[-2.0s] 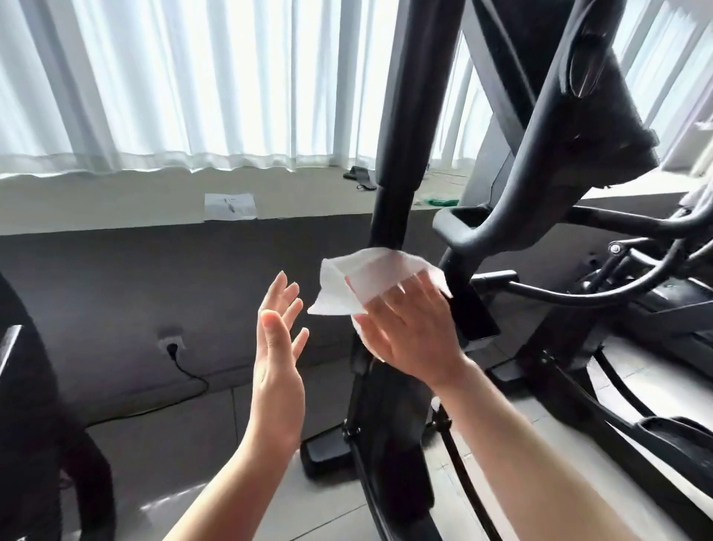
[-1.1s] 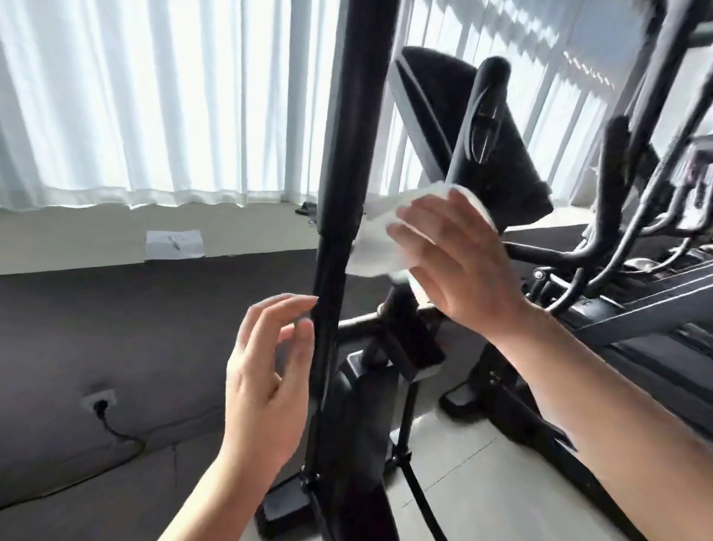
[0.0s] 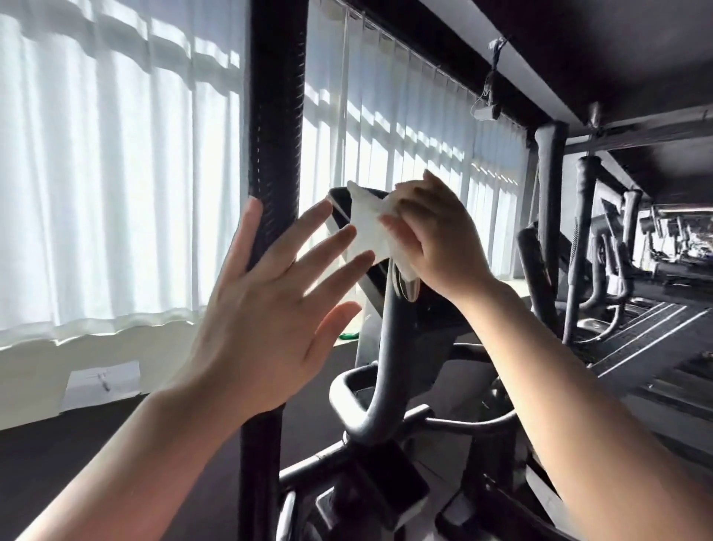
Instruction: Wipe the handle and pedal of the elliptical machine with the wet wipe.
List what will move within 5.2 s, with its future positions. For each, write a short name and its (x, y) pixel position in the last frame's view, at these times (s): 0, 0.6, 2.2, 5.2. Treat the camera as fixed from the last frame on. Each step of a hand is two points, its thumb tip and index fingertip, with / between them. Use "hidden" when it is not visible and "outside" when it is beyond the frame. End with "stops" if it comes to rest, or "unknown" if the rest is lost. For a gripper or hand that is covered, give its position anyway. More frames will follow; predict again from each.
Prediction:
white wet wipe: (381, 226) (358, 438) (361, 374) hidden
left hand: (354, 294)/(357, 252) (349, 327)/(348, 292) (451, 420)/(376, 361) unknown
right hand: (384, 212)/(391, 217) (367, 429)/(359, 421) (370, 375)/(356, 366) unknown

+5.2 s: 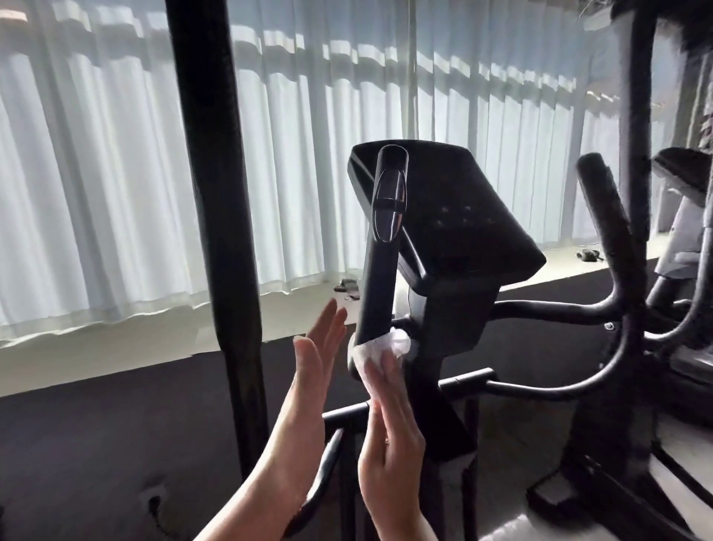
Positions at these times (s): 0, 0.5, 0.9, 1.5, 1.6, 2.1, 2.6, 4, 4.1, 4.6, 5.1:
white wet wipe: hidden (381, 195) (355, 321) (356, 265) (355, 298) (405, 519) outside hidden hidden hidden hidden

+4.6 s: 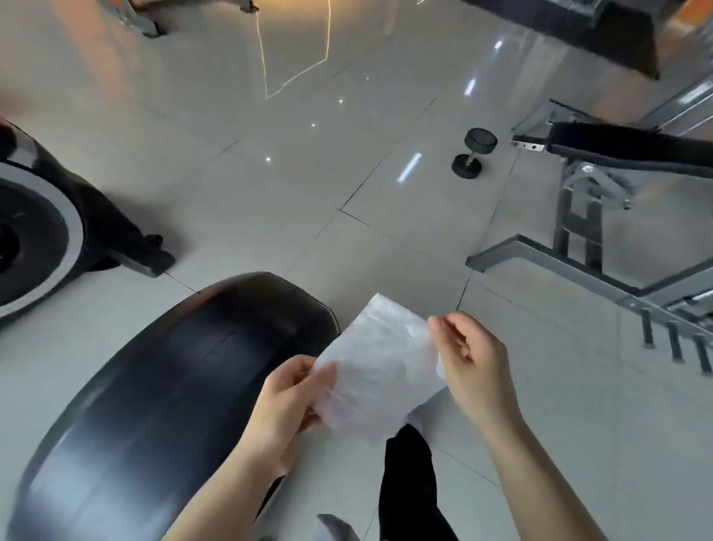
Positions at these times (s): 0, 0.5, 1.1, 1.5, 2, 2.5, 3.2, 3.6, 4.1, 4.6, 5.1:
white wet wipe: (379, 366) (459, 209) (375, 80) (281, 75) (152, 47) outside hidden hidden hidden hidden hidden
left hand: (341, 370)/(332, 384) (456, 181)/(448, 202) (379, 64)/(366, 82) (290, 74)/(271, 83) (146, 51)/(150, 57) outside unknown
right hand: (430, 322)/(444, 351) (479, 207)/(464, 221) (380, 93)/(392, 78) (273, 66)/(269, 65) (129, 34)/(129, 42) outside unknown

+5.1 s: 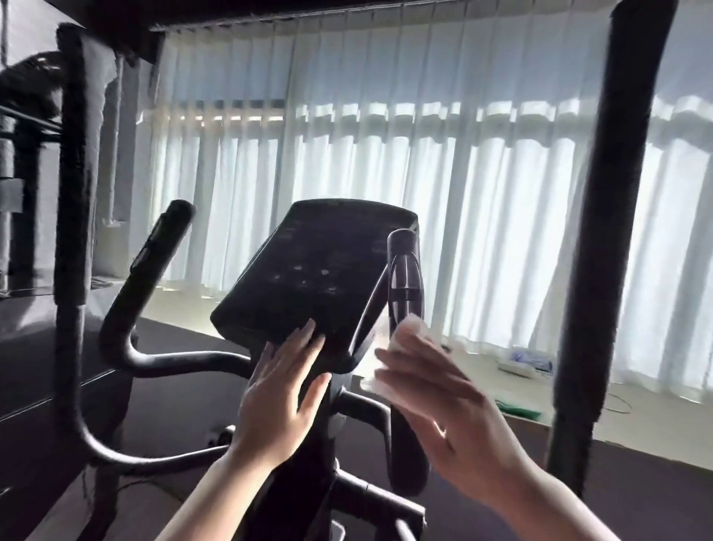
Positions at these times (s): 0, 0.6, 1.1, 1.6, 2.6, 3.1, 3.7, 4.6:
white wet wipe: (379, 363) (396, 335) (389, 458) (400, 472) (319, 394) (365, 397) (360, 465) hidden
left hand: (327, 374)/(321, 328) (328, 388)/(321, 333) (309, 393)/(317, 331) (296, 401)/(312, 330) (324, 420)/(319, 423) (375, 411)/(381, 396) (339, 483)/(383, 455) (390, 427)/(391, 477)
right hand: (392, 385)/(378, 363) (377, 374)/(376, 370) (388, 468)/(376, 453) (434, 480)/(402, 440) (367, 427)/(368, 391) (382, 426)/(373, 405) (382, 422)/(378, 406) (382, 421)/(378, 399)

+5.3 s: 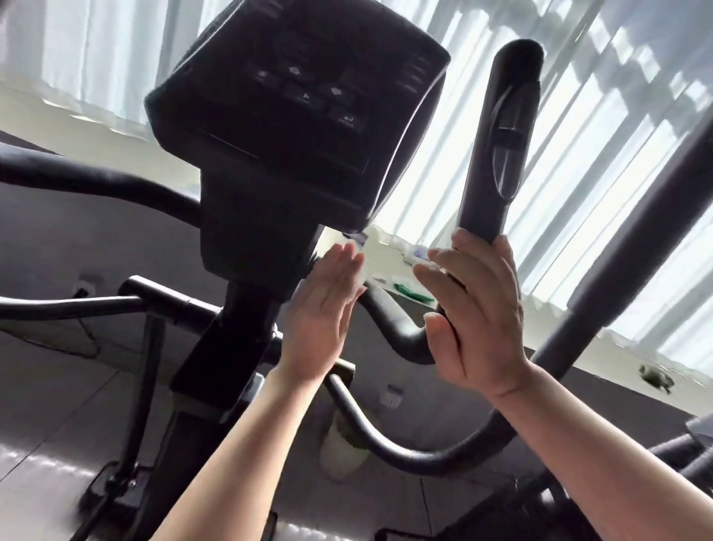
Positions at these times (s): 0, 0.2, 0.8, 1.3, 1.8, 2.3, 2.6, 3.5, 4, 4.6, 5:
white wet wipe: (340, 245) (374, 286) (420, 381) (640, 285) outside (639, 200) outside (616, 275) outside outside outside
left hand: (352, 278)/(353, 250) (382, 291)/(381, 279) (404, 300)/(431, 314) (694, 175)/(638, 201) (593, 127)/(593, 79) (625, 117)/(697, 24) (628, 118)/(672, 43) (595, 195)/(590, 149) (690, 176)/(693, 120) outside outside
right hand: (432, 289)/(420, 257) (436, 293)/(423, 264) (411, 345)/(421, 267) (672, 251)/(642, 264) outside (637, 243)/(669, 266) outside (622, 268)/(618, 233) outside outside outside

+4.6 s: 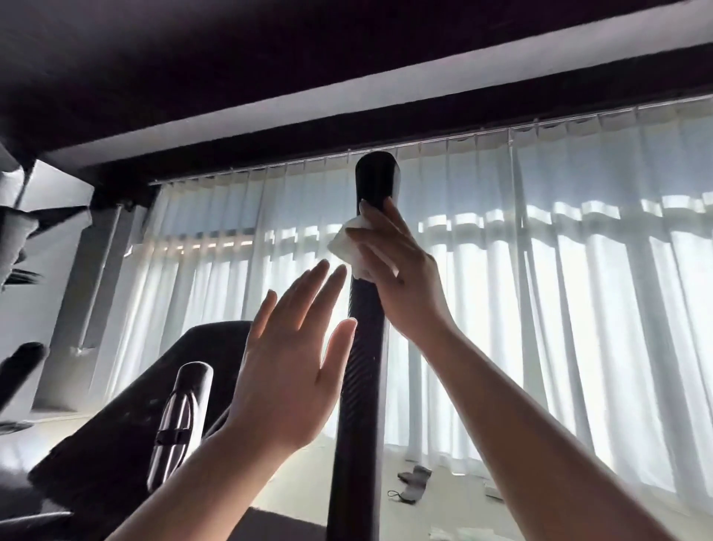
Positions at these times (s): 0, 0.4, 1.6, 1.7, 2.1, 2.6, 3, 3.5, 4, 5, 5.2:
white wet wipe: (353, 245) (406, 154) (377, 499) (379, 492) (380, 480) (376, 433) outside (408, 288) (394, 211) (350, 298) (330, 359)
left hand: (348, 319)/(339, 264) (367, 287)/(362, 241) (332, 434)/(344, 382) (318, 474)/(334, 424) outside/(329, 473) outside/(328, 483) outside/(359, 494) (378, 347)/(371, 284) (372, 300)/(394, 237) (271, 474)/(302, 420) (241, 535)/(273, 480)
right hand: (363, 247)/(347, 235) (420, 136)/(411, 133) outside/(357, 510) outside/(373, 487) outside/(373, 487) (377, 488)/(380, 431) outside/(386, 516) (409, 264)/(405, 278) (403, 213)/(393, 195) (337, 312)/(365, 320) (308, 383)/(348, 409)

